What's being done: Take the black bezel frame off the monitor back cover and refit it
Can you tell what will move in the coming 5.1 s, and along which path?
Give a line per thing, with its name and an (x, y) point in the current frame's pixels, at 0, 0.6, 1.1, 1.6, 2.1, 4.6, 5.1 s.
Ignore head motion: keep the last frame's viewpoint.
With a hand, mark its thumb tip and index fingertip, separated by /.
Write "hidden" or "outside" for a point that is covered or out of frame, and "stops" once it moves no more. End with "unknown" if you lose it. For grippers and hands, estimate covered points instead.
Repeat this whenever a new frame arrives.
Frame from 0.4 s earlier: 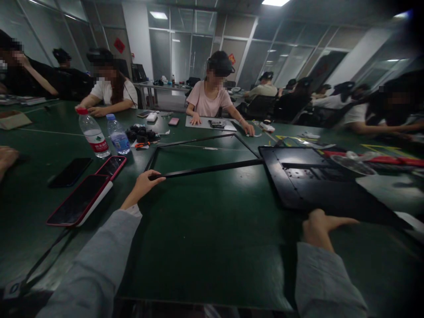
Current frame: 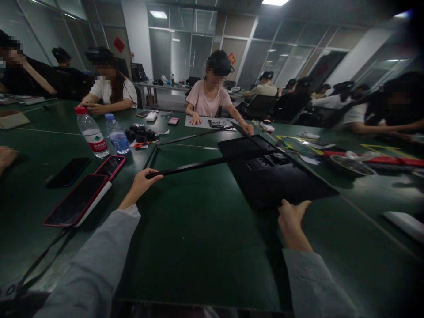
black rectangular bezel frame: (207, 148) (200, 153) (200, 161) (199, 163) (198, 162) hidden hidden
black monitor back cover: (270, 170) (198, 166) (199, 165) (199, 165) (199, 165) hidden (314, 180)
left hand: (163, 176)/(158, 173) (161, 177)/(156, 174) (166, 186)/(160, 182) (164, 189)/(159, 184) (161, 179)/(153, 164) (141, 170)/(139, 170) (143, 172)/(142, 168)
right hand: (275, 197)/(304, 199) (256, 167)/(254, 166) (254, 177)/(256, 169) (251, 182)/(252, 172) (247, 179)/(248, 172) unknown

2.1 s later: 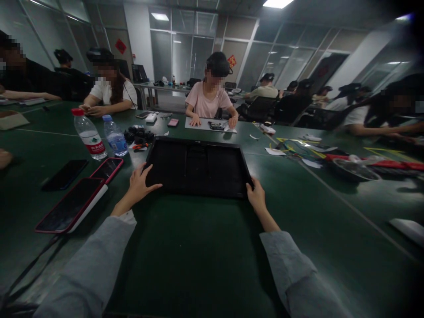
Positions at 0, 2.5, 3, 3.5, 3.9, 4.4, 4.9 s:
black rectangular bezel frame: (197, 165) hidden hidden hidden (223, 156) (196, 166) (193, 172)
black monitor back cover: (197, 167) hidden (316, 187) stops
left hand: (158, 183)/(151, 167) (138, 173)/(136, 173) (140, 175)/(139, 171) (140, 176)/(139, 169) (144, 170)/(137, 162) (144, 172)/(143, 171) (144, 176)/(141, 174)

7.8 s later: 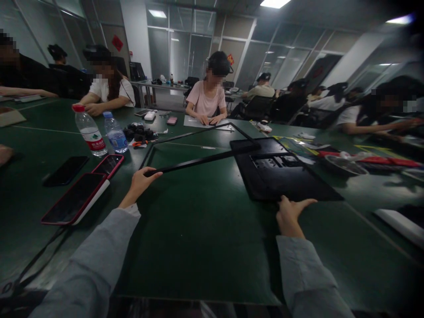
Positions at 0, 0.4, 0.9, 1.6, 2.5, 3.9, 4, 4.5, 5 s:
black rectangular bezel frame: (201, 148) (203, 146) (200, 158) (201, 162) (200, 162) (197, 162) (197, 162) (196, 162) (196, 167)
black monitor back cover: (235, 166) (215, 162) (201, 163) (201, 163) (200, 162) (197, 163) (197, 163) (196, 163) (196, 168)
left hand: (161, 173)/(156, 171) (161, 173)/(156, 171) (165, 178)/(160, 174) (166, 183)/(163, 178) (150, 172)/(149, 164) (171, 176)/(161, 157) (172, 177)/(162, 158) (148, 169)/(141, 163) (147, 170)/(142, 166)

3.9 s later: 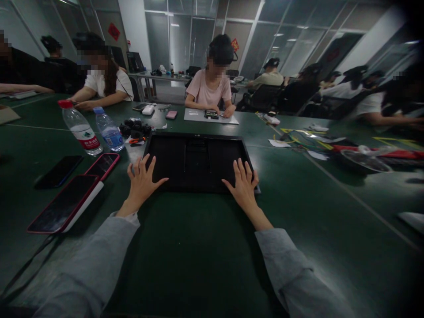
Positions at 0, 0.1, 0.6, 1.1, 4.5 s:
black monitor back cover: (196, 163) (196, 163) (196, 162) (196, 167) (329, 181)
left hand: (169, 177)/(157, 157) (170, 179)/(158, 158) (144, 169)/(137, 162) (144, 170)/(139, 166) (138, 167)/(140, 164)
right hand: (225, 179)/(234, 161) (225, 179)/(234, 161) (245, 178)/(255, 166) (253, 189)/(259, 174) unknown

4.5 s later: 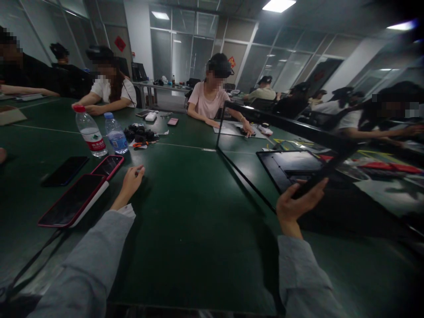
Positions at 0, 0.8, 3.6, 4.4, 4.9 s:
black rectangular bezel frame: hidden (197, 169) (200, 148) (202, 159) (203, 165)
black monitor back cover: (315, 185) (315, 185) (275, 173) (202, 166) (202, 166)

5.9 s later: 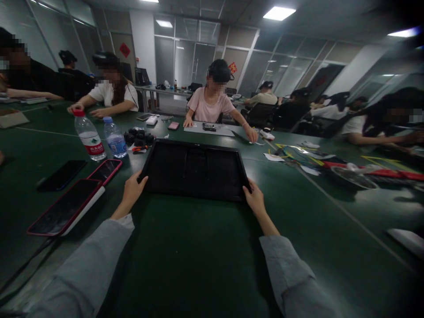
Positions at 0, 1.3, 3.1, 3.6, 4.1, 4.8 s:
black rectangular bezel frame: (195, 168) (192, 176) hidden hidden (265, 160) (196, 176)
black monitor back cover: (195, 169) (192, 177) (324, 198) stops
left hand: (147, 176)/(144, 170) (140, 175)/(136, 181) (140, 181)/(137, 182) (139, 181)/(136, 182) (144, 176)/(139, 174) (140, 174)/(140, 174)

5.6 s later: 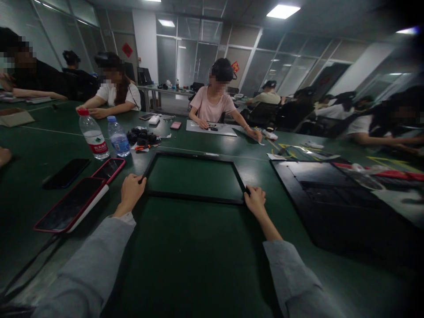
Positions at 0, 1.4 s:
left hand: (145, 178)/(144, 179) (163, 190)/(159, 186)

